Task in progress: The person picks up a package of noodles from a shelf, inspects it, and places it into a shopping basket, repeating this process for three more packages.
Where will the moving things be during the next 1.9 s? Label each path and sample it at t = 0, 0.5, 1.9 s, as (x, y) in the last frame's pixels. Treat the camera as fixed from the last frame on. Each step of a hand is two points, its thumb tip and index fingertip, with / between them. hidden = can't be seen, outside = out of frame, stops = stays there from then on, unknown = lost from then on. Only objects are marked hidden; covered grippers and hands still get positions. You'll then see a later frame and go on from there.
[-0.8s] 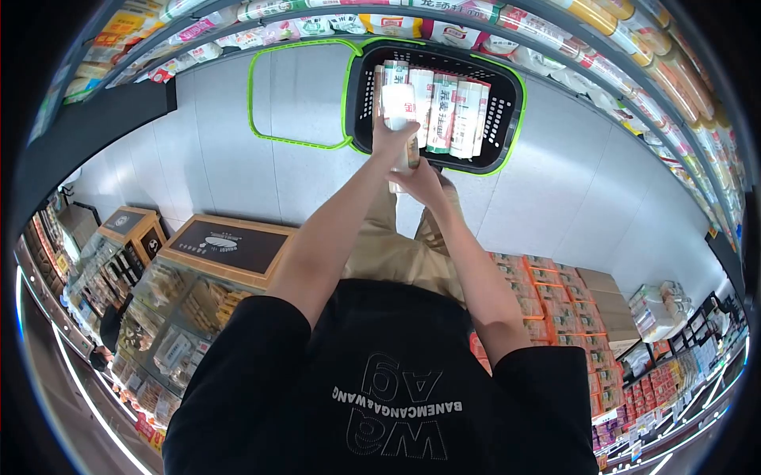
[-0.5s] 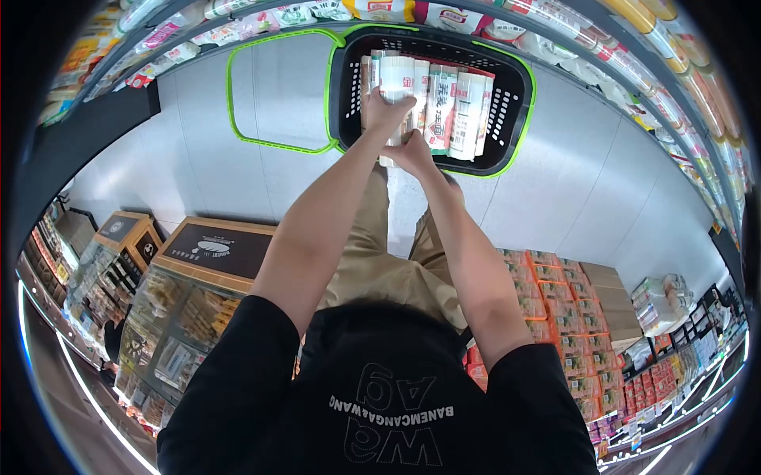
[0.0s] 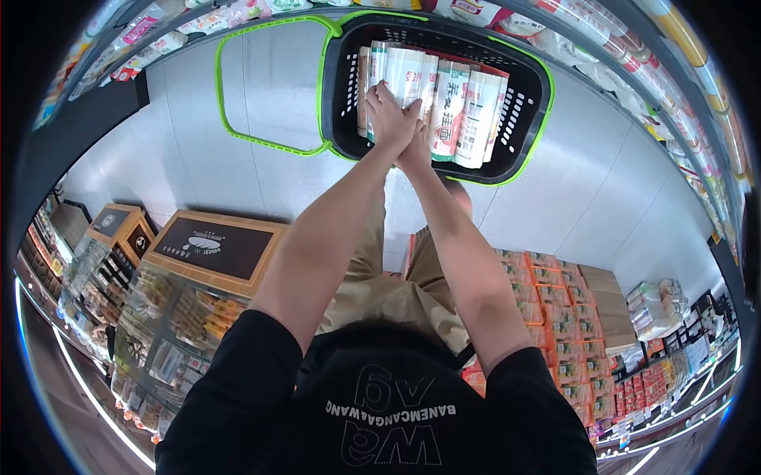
left hand: (421, 105)/(379, 83) (422, 103)/(375, 79) (227, 198)/(241, 182)
right hand: (381, 137)/(408, 114) (386, 136)/(410, 115) (736, 256)/(747, 246)

